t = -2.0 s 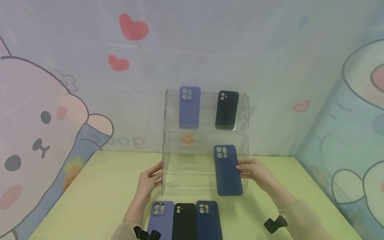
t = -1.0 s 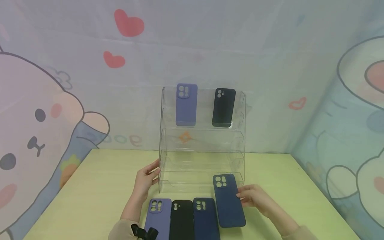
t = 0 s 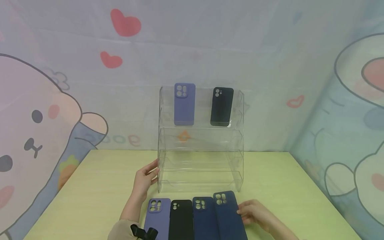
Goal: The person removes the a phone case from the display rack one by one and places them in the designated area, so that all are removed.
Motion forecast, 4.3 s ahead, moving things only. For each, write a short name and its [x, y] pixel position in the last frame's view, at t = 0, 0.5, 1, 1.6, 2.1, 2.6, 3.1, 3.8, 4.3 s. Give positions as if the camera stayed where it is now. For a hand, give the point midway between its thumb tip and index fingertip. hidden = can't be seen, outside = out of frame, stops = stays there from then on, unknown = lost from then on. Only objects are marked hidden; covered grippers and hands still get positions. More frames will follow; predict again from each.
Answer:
right hand: [232, 207] [232, 210] [233, 212] [232, 213] [232, 209] [233, 172] [231, 135] [229, 107] [229, 106]

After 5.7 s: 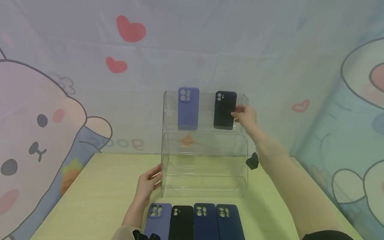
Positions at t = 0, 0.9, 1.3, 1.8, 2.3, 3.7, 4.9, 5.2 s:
black phone case: [225, 110] [229, 103] [231, 106] [239, 115] [246, 134] [255, 196] [256, 223] [256, 223]
right hand: [230, 111] [232, 106] [235, 107] [243, 115] [249, 132] [254, 190] [256, 214] [256, 216]

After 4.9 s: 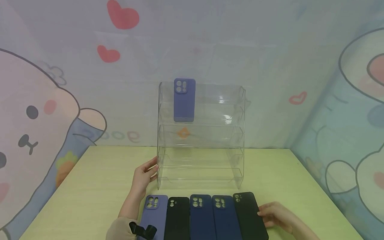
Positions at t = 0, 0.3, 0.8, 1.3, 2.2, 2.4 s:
right hand: [251, 208] [251, 210] [252, 210] [252, 202] [233, 152] [226, 139]

